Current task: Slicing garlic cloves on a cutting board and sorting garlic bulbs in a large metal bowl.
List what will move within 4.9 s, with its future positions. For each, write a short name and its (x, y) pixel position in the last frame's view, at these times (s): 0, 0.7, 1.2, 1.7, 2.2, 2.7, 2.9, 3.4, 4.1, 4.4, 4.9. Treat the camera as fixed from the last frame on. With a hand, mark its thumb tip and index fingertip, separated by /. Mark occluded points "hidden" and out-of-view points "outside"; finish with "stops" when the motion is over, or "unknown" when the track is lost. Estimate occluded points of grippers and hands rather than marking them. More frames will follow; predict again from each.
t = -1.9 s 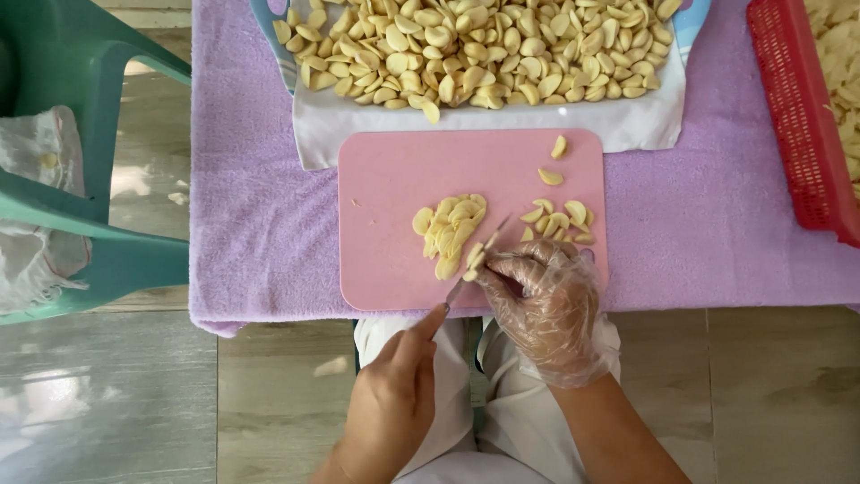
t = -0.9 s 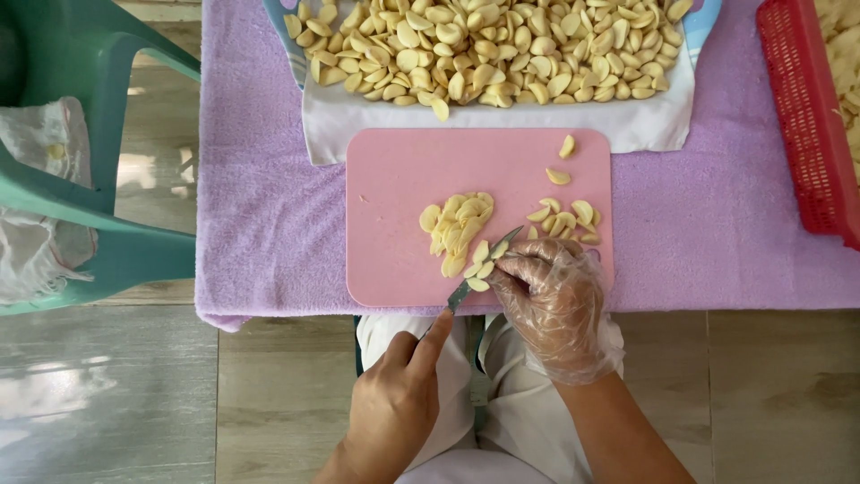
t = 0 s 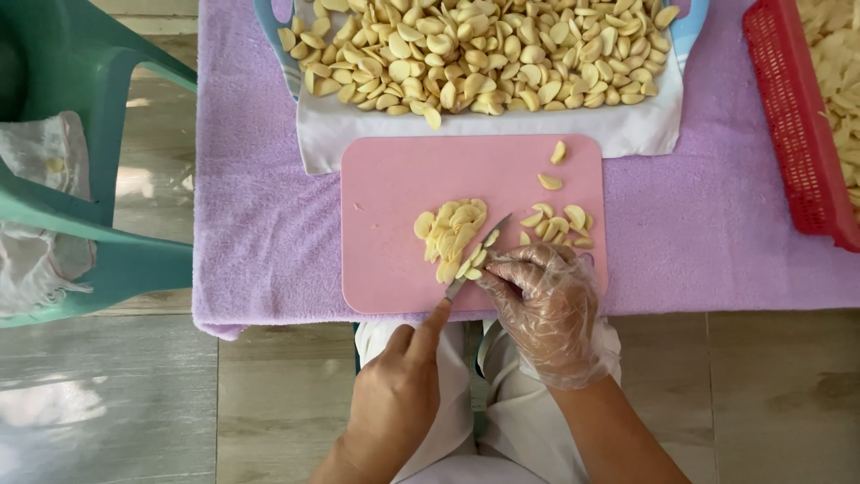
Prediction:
small knife with dark handle: (456, 286) (454, 292) (446, 309) (445, 313) (443, 315) (446, 312) (447, 309) (443, 306) (450, 294) (448, 293) (449, 301)
left hand: (413, 354)/(440, 306) (419, 353)/(436, 314) (401, 372)/(426, 336) (396, 377)/(425, 340) (384, 380)/(426, 337) (392, 382)/(430, 335) (394, 378)/(432, 332) (391, 372)/(427, 327) (409, 358)/(434, 315) (419, 348)/(435, 311) (403, 361)/(432, 323)
right hand: (477, 267)/(489, 262) (491, 262)/(494, 258) (488, 264)/(495, 260) (499, 266)/(501, 263) (493, 270)/(499, 264) (495, 272)/(502, 266) (499, 271)/(505, 264) (494, 266)/(504, 258) (489, 262)/(504, 263) stops

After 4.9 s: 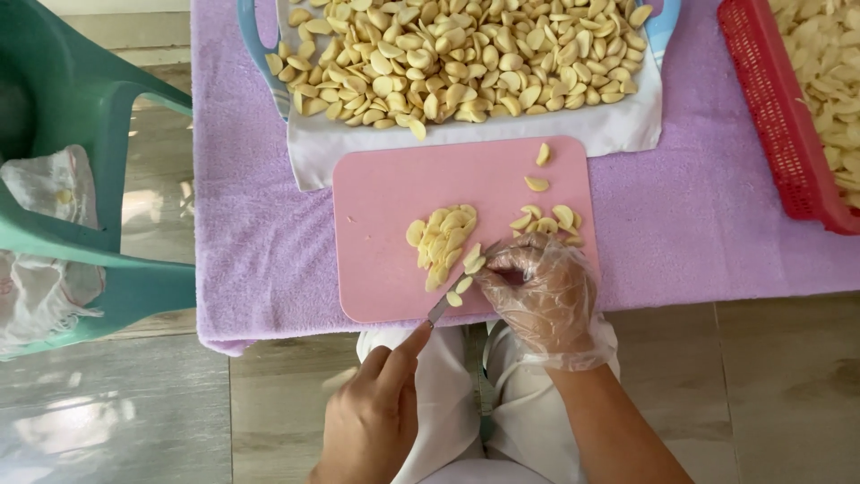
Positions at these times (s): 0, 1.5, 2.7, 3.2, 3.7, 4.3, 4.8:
small knife with dark handle: (439, 308) (441, 306) (446, 267) (440, 273) (440, 300) (424, 291) (413, 292)
left hand: (397, 369)/(423, 330) (394, 367)/(426, 324) (409, 331)/(423, 298) (405, 335)/(419, 300) (398, 364)/(415, 328) (387, 342)/(396, 315) (381, 334)/(390, 310)
right hand: (477, 265)/(489, 262) (493, 266)/(493, 262) (559, 237)/(552, 211) (554, 179)/(546, 151) (544, 211)/(517, 198) (588, 257)/(602, 213) (577, 248)/(610, 216)

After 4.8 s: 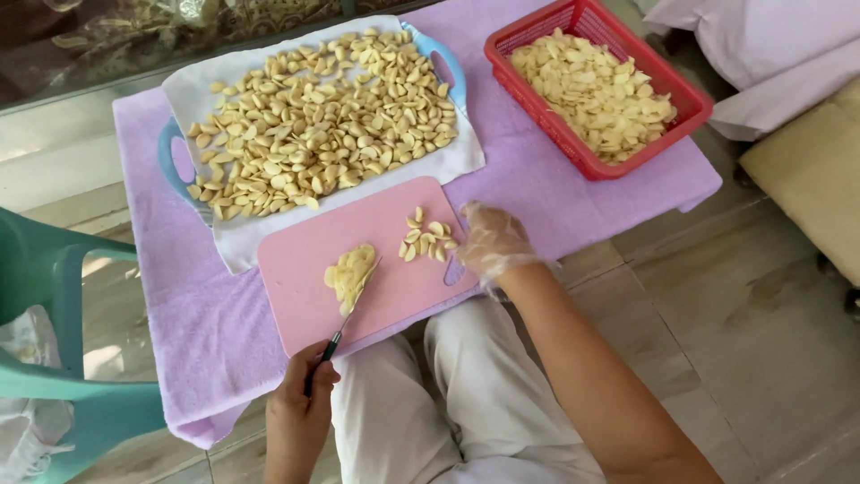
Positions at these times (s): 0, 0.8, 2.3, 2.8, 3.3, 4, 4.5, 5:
small knife with dark handle: (340, 329) (329, 335) (607, 86) (625, 123) (614, 94) (583, 95) (523, 102) (552, 57)
pink cutting board: (368, 269) (373, 267) (695, 131) (693, 140) (690, 166) (758, 204) (766, 201) (775, 215)
pile of thin garlic slices: (351, 274) (351, 274) (608, 83) hidden hidden hidden hidden hidden
small heap of peeled garlic cloves: (427, 238) (427, 238) (736, 160) (740, 174) (743, 199) (820, 238) (826, 240) (836, 253)
left hand: (322, 372)/(325, 350) (302, 374)/(306, 352) (569, 101)/(575, 89) (579, 132)/(590, 114) (564, 107)/(574, 93) (549, 103)/(551, 108) (486, 101)/(488, 114) (512, 84)/(522, 77)
right hand: (446, 252)/(464, 224) (448, 246)/(448, 238) (771, 192)/(776, 183) (771, 207)/(782, 197) (778, 235)/(791, 229) (801, 290)/(838, 271) (848, 276)/(856, 265) (816, 290)/(838, 268)

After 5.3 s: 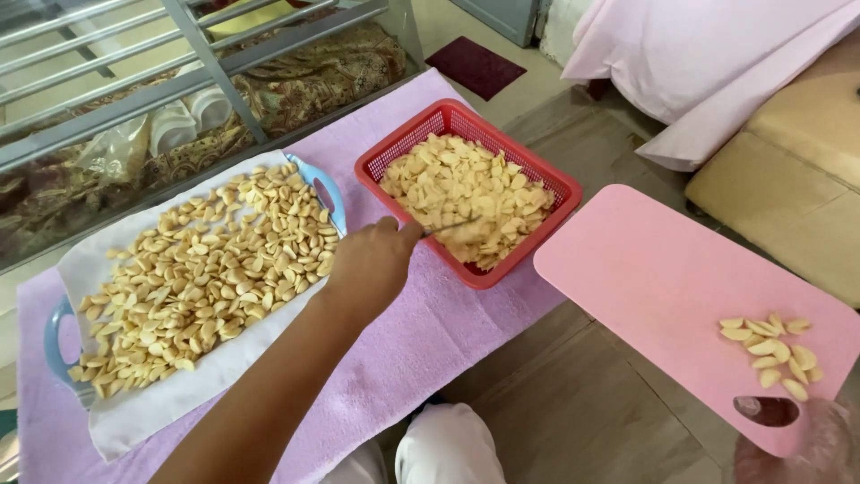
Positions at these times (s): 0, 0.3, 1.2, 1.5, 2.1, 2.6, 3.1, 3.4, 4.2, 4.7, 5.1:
small knife with dark handle: (443, 227) (415, 212) (476, 205) (424, 195) (417, 212) (419, 221) (448, 272) (369, 322) (154, 324) (136, 312) (146, 345)
pink cutting board: (699, 312) (706, 313) (711, 316) (718, 319) (697, 310) (662, 295) (507, 265) (329, 263) (183, 315) (222, 317) (261, 301)
small heap of peeled garlic cloves: (773, 352) (784, 355) (790, 359) (792, 361) (779, 349) (735, 331) (575, 283) (382, 263) (127, 311) hidden hidden
left hand: (387, 250)/(407, 237) (371, 225)/(397, 220) (444, 240)/(451, 224) (392, 228)/(400, 218) (375, 243)/(388, 226) (389, 236)/(393, 232) (394, 329)/(400, 299) (331, 385)/(328, 351) (145, 376)/(146, 356) (131, 359)/(130, 343) (131, 380)/(134, 365)
right hand: (760, 393)/(786, 353) (760, 408)/(809, 348) (784, 398)/(804, 379) (834, 361)/(809, 344) (822, 394)/(813, 353) (723, 378)/(754, 371) (613, 325)/(630, 302) (414, 292)/(424, 258) (254, 317)/(260, 291) (294, 322)/(303, 287) (327, 322)/(339, 272)

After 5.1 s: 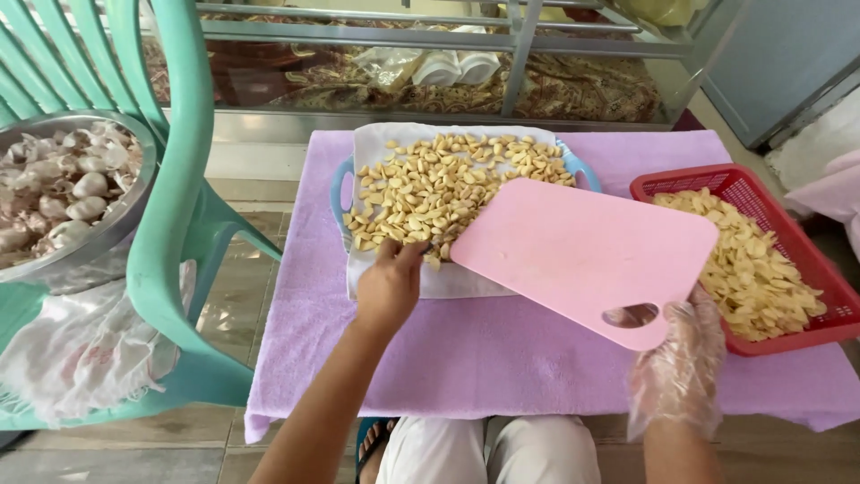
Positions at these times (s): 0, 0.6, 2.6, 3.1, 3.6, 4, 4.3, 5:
small knife with dark handle: (441, 237) (432, 229) (428, 247) (423, 231) (416, 213) (365, 210) (363, 215) (354, 231)
pink cutting board: (585, 258) (640, 323) hidden hidden (638, 304) (535, 231) (483, 211) (449, 166)
left hand: (418, 257)/(421, 247) (435, 271)/(434, 258) (393, 254)/(409, 247) (388, 242)/(406, 237) (375, 241)/(391, 225) (358, 262)/(358, 238) (359, 254)/(353, 232) (316, 307)/(319, 282)
right hand: (665, 310)/(682, 274) (691, 391)/(723, 380) unknown

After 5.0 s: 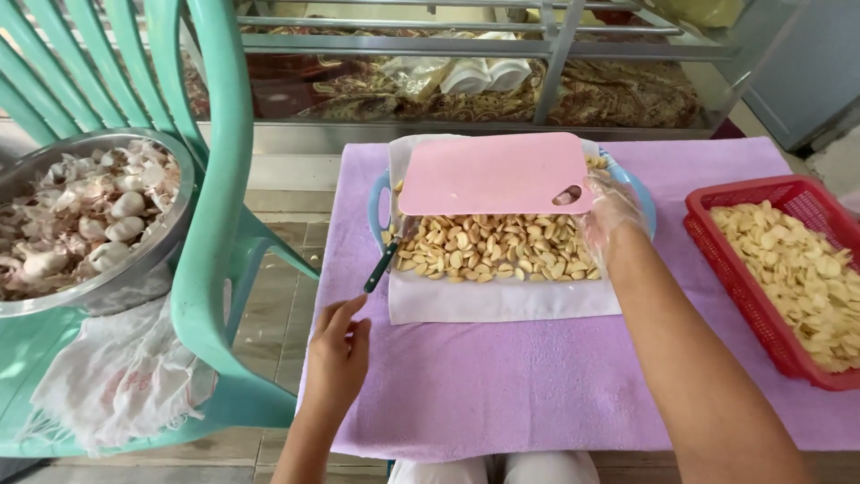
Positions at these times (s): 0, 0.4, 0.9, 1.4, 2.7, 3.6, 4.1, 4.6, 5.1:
pink cutting board: (494, 175) (507, 167) (584, 232) (616, 232) (676, 198) (668, 202) stops
red plastic basket of sliced garlic: (787, 278) (787, 278) (787, 278) (787, 278) (753, 204) stops
large metal bowl of garlic bulbs: (81, 222) (81, 222) (81, 222) (81, 222) (81, 222) (81, 222) (111, 217) (96, 321) (504, 424)
left hand: (363, 324)/(365, 299) (342, 351)/(345, 327) (562, 328)/(560, 305) (588, 317)/(586, 299) (664, 277)/(669, 276) (85, 283)/(97, 299) (67, 290)/(86, 272) outside outside
right hand: (578, 178)/(583, 169) (594, 182)/(591, 168) (605, 330)/(608, 310) outside (783, 257)/(784, 244) (583, 348)/(517, 303) (609, 331)/(519, 315) (726, 371)/(631, 338) (838, 440)/(785, 400)

